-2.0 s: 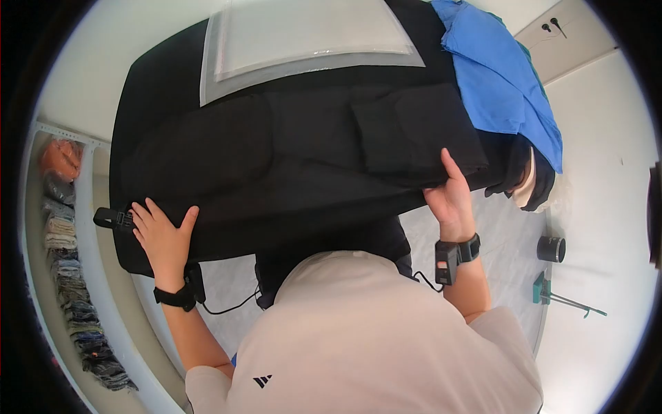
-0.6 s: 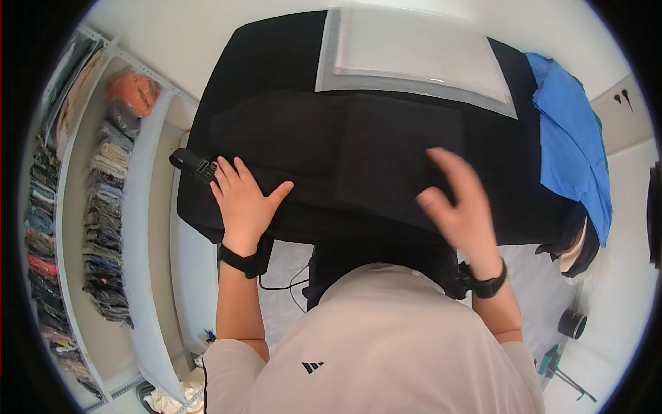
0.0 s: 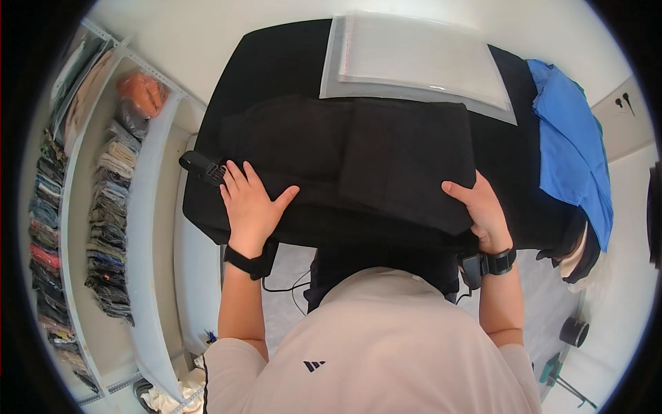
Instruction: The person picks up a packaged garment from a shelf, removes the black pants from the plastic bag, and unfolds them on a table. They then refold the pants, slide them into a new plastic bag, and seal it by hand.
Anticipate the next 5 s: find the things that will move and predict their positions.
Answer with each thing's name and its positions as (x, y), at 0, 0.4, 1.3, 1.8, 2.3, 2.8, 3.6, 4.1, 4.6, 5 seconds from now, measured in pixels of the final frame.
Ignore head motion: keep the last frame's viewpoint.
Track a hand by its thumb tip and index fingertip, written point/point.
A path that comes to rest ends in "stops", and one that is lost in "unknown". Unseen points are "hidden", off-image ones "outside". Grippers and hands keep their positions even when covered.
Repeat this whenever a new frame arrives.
black pants: (352, 160) (360, 157) (411, 168) (407, 164) (398, 166) (364, 158) (366, 159) (363, 155) (361, 157) (349, 160)
left hand: (294, 188)/(241, 162) (292, 187)/(243, 163) (289, 185)/(245, 162) (291, 187)/(244, 162) (292, 187)/(244, 162) (290, 186)/(244, 163) (299, 185)/(331, 164) (294, 187)/(326, 166) stops
right hand: (445, 183)/(446, 165) (357, 212)/(370, 169) (559, 201)/(549, 185) (518, 203)/(509, 185) (511, 196)/(512, 191) (400, 194)/(390, 162) (425, 194)/(419, 168) (445, 202)/(437, 175) (440, 212)/(436, 181) (387, 228)/(383, 189)

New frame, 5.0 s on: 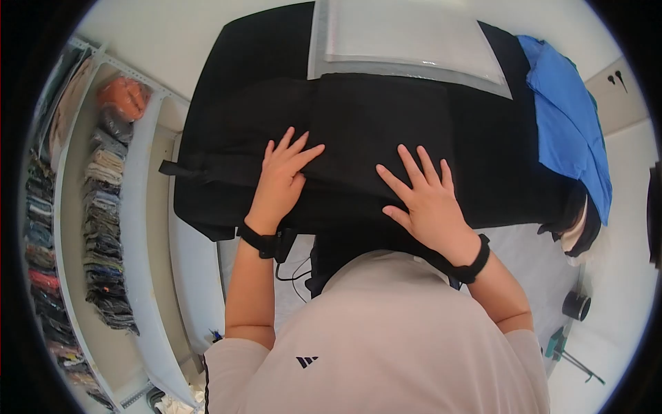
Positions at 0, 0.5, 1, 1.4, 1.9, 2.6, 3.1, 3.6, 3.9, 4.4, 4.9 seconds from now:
black pants: (346, 140) (336, 131) (333, 133) (331, 140) (328, 135) (416, 137) (412, 138) (406, 138) (407, 141) (486, 152) (496, 170)
left hand: (294, 172)/(321, 146) (289, 168)/(306, 144) (282, 163)/(291, 137) (228, 181)/(236, 200) (230, 141)/(216, 153) (390, 159)/(396, 130) (385, 182)/(395, 136) (368, 184)/(391, 145) (361, 191)/(392, 168) (335, 59)/(339, 49) (346, 55)/(344, 59)
right hand: (391, 208)/(385, 168) (341, 172)/(322, 146) (316, 201)/(299, 175) unknown

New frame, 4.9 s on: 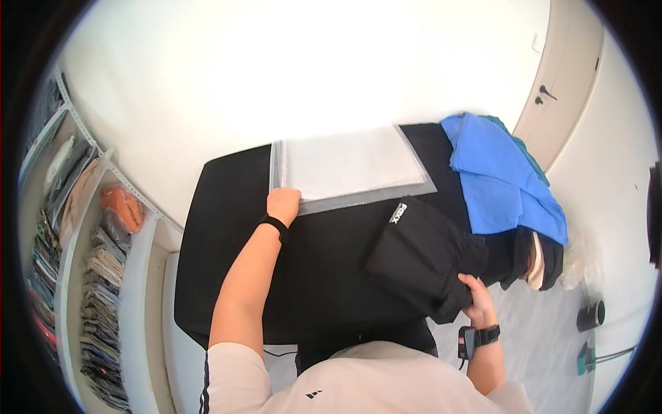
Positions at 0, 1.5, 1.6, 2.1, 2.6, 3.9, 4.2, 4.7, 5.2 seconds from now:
black pants: (426, 259) (489, 247) (480, 249) (445, 264) (380, 293) (355, 290) (353, 286) (346, 285) (344, 277)
clear plastic bag: (350, 166) (346, 225) (345, 222) (339, 222) (341, 216) (327, 216) (325, 213) (321, 209) (322, 204)
left hand: (293, 197)/(294, 200) (337, 300)/(343, 278) (338, 299)/(342, 277) (324, 272)/(327, 250) (310, 265)/(324, 236) (341, 253)/(364, 231) (343, 247)/(367, 225) (336, 265)/(362, 242) (336, 266)/(366, 245)
right hand: (461, 276)/(459, 266) (524, 286)/(513, 273) (515, 284)/(505, 270) (488, 293)/(478, 278) (426, 296)/(411, 282) (387, 272)/(379, 275) (383, 272)/(374, 275) (379, 263)/(371, 266) (375, 249)/(369, 253)

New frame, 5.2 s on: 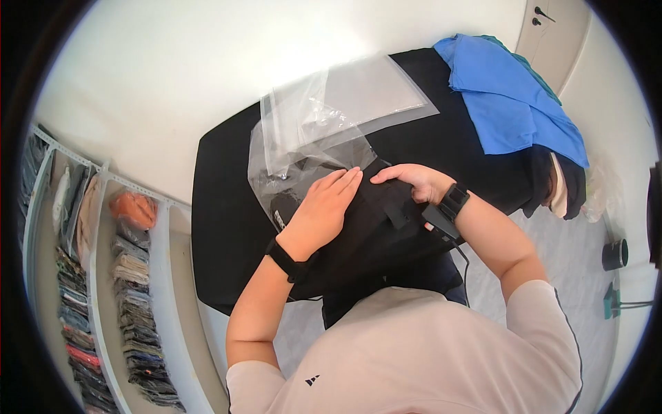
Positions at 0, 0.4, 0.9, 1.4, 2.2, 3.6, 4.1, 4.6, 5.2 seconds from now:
black pants: (346, 215) (337, 216) (326, 201) (320, 202) (311, 183) (289, 154) (280, 145) (286, 174) (291, 177)
clear plastic bag: (310, 143) (299, 159) (290, 160) (289, 156) (286, 158) (289, 163) (288, 158) (302, 199) (304, 195)
left hand: (335, 204)/(361, 175) (287, 267)/(288, 273) (371, 221)/(358, 204) (372, 223)/(358, 209) (366, 221)/(348, 207) (354, 228)/(339, 208) (358, 230)/(339, 209) (307, 315)/(303, 311) (262, 219)/(265, 232)
right hand: (375, 180)/(370, 185) (375, 181)/(369, 186) (364, 158)/(356, 167) (349, 163)/(346, 172) (366, 174)/(367, 175) (294, 147)/(303, 154) (294, 141)/(294, 144) (383, 154)/(389, 177) (351, 178)/(361, 189)

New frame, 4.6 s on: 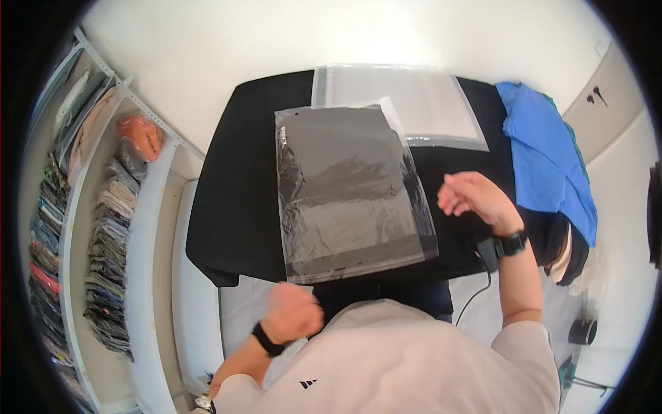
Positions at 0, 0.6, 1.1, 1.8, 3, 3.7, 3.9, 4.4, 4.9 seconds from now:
black pants: (341, 157) (343, 162) (341, 125) (394, 168) (388, 196) (390, 194) (391, 194) (387, 196) hidden
clear plastic bag: (350, 188) (348, 184) (344, 97) (398, 188) (390, 226) (391, 203) (392, 201) (390, 201) hidden
left hand: (317, 310)/(315, 306) (294, 194)/(290, 208) (223, 83)/(223, 89) (297, 166)/(303, 169) (298, 249)/(307, 225) (314, 229)/(324, 240) (314, 219)/(321, 236) (316, 215)/(321, 237) (306, 203)/(297, 195)
right hand: (448, 176)/(443, 198) (402, 185)/(405, 198) (465, 72)/(443, 72) (489, 172)/(478, 173) (473, 244)/(465, 227) (468, 230)/(460, 236) (469, 219)/(460, 232) (408, 235)/(412, 210) unknown

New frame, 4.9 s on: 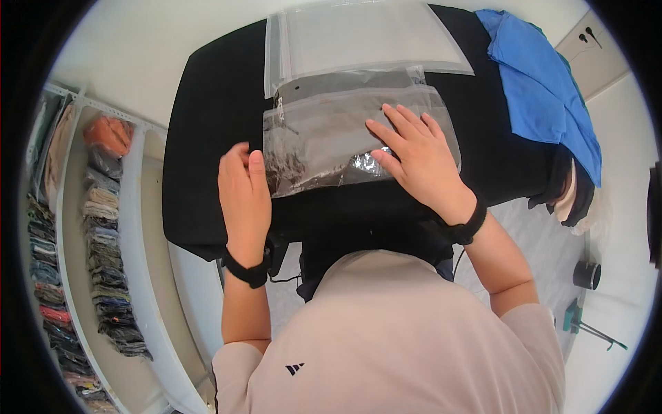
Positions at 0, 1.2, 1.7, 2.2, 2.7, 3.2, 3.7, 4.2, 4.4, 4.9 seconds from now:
black pants: hidden (351, 123) (354, 121) (353, 116) (358, 125) (351, 123) (356, 114) (361, 116) (345, 77) (339, 75)
clear plastic bag: hidden (354, 128) (356, 125) (354, 123) (360, 130) (352, 125) (356, 116) (361, 113) (346, 75) (337, 72)
left hand: (257, 154)/(249, 146) (355, 157)/(353, 117) (332, 149)/(348, 116) unknown

